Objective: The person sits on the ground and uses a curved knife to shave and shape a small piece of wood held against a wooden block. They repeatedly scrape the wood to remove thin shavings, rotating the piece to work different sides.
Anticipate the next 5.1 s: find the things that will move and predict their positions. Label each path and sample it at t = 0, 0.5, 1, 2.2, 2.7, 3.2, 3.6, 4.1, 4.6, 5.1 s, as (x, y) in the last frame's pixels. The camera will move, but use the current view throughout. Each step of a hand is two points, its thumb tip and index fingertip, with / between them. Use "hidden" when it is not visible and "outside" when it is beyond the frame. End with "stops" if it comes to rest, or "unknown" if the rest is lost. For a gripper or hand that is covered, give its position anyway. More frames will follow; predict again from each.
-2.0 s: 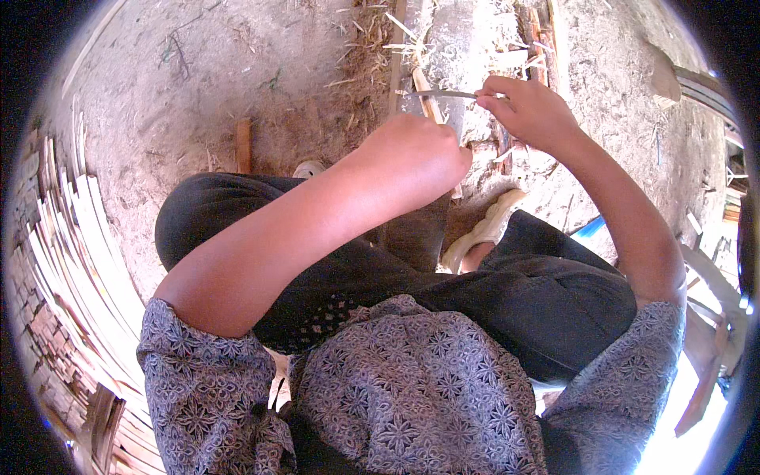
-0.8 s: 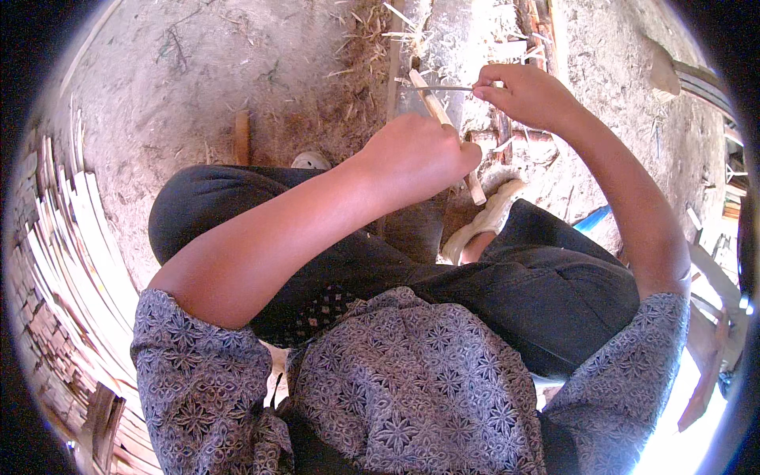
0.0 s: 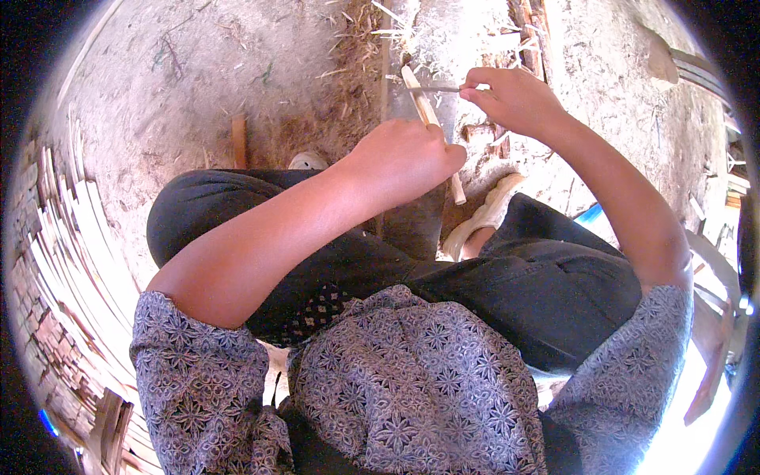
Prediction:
curved carving knife: (456, 89) (450, 81) (425, 70) (458, 86) (446, 73) (471, 78) (447, 57) (459, 79) (461, 77) (451, 67)
small pale wooden stick: (436, 132) (439, 132) (431, 134) (431, 129) (429, 134) (430, 109) (428, 112) (422, 118) stops
left hand: (435, 165)/(437, 155) (435, 167)/(435, 161) (434, 162)/(427, 153) (434, 161)/(426, 149) (432, 163)/(423, 152) (433, 139)/(426, 127) (430, 137)/(425, 127) (425, 144)/(418, 138) (426, 148)/(421, 143) (425, 148)/(424, 138)
right hand: (465, 91)/(472, 87) (460, 88)/(464, 83) (443, 86)/(430, 72) (476, 95)/(468, 87) (455, 80)/(447, 69) (491, 89)/(482, 79) (460, 68)/(454, 59) (475, 89)/(469, 78) (476, 83)/(469, 73) (466, 79)/(463, 68)

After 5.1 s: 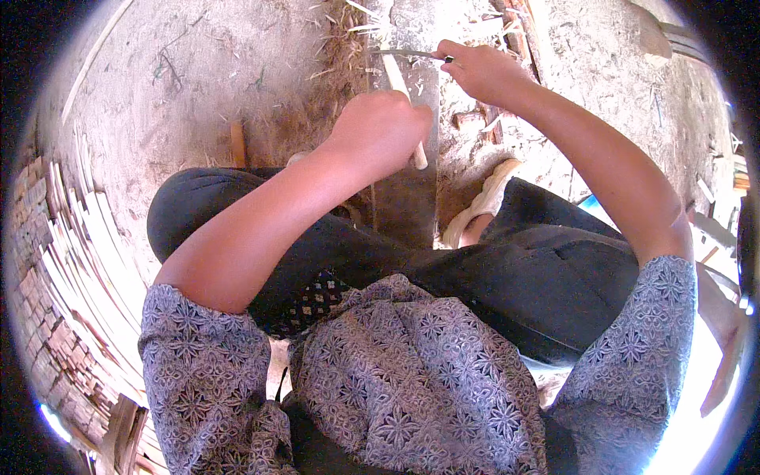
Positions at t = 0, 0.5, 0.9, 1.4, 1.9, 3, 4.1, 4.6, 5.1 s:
curved carving knife: (431, 56) (424, 45) (444, 71) (435, 62) (436, 61) (430, 60) (456, 38) (435, 39) (438, 47)
small pale wooden stick: (406, 108) (405, 101) (404, 108) (403, 107) (405, 112) (405, 101) outside outside outside
left hand: (407, 135)/(406, 126) (407, 131)/(405, 122) (407, 136)/(402, 131) (399, 137)/(398, 132) (405, 134)/(404, 131) (408, 118)/(404, 115) outside outside outside
right hand: (446, 65)/(444, 56) (437, 54)/(433, 46) (460, 80)/(458, 70) (448, 73)/(445, 63) (444, 67)/(440, 56) (440, 68)/(433, 58) (474, 69)/(457, 34) (454, 54)/(438, 32) (447, 54)/(438, 43)

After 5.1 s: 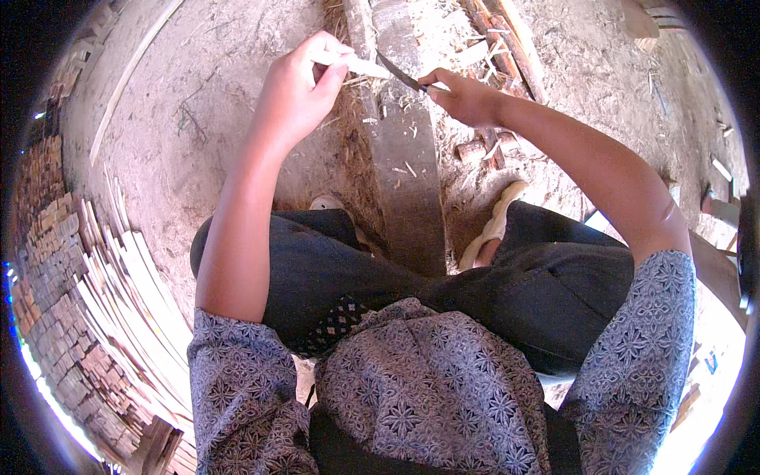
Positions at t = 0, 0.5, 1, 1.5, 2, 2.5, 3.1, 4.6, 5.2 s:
curved carving knife: (422, 88) (420, 89) (423, 88) (432, 89) (422, 87) (419, 69) (419, 68) (434, 106) (431, 69)
small pale wooden stick: (347, 63) (344, 66) (347, 86) (392, 125) (394, 129) (397, 124) (400, 128) (403, 130) (401, 124)
left hand: (341, 65)/(345, 57) (340, 66)/(342, 58) (346, 93)/(344, 85) (400, 154)/(393, 149) (402, 148)/(397, 147) (404, 156)/(402, 153) (410, 157)/(404, 153) (427, 153)/(418, 152) (416, 157)/(414, 156)
right hand: (430, 94)/(421, 84) (440, 101)/(425, 82) (441, 101)/(427, 88) (443, 92)/(441, 88) (435, 93)/(429, 86) (425, 75)/(431, 70) (423, 70)/(427, 64) (452, 110)/(450, 104) (433, 72)/(443, 66)

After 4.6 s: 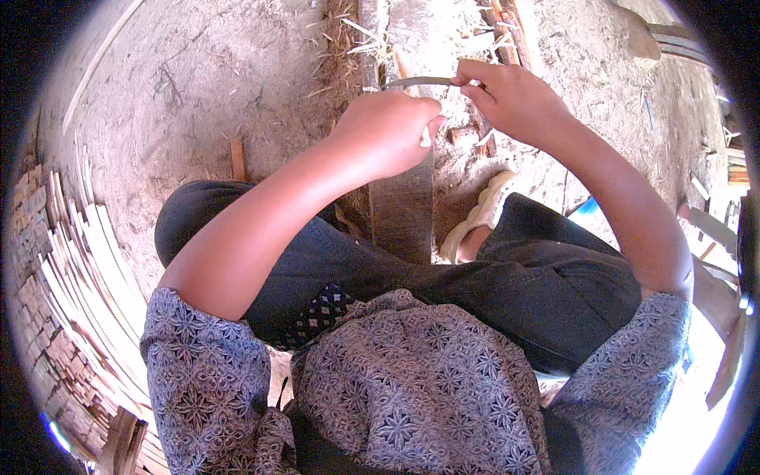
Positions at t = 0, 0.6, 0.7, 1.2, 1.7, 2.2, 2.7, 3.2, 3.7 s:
curved carving knife: (448, 81) (444, 46) (452, 62) (441, 75) (444, 65) (421, 33) (425, 51) (446, 67) (431, 49)
left hand: (436, 126)/(424, 124) (425, 129)/(421, 127) (426, 131)/(418, 131) (417, 145)/(417, 142) (420, 139)/(423, 134) (425, 132)/(427, 126) (423, 140)/(426, 131) (415, 143)/(416, 139) (416, 144)/(419, 134)
right hand: (467, 87)/(463, 82) (447, 50)/(456, 47) (458, 66)/(469, 63) (449, 77)/(458, 74) (447, 64)/(456, 61) (425, 35)/(435, 33) (431, 52)/(437, 49) (449, 62)/(458, 61) (432, 52)/(441, 50)

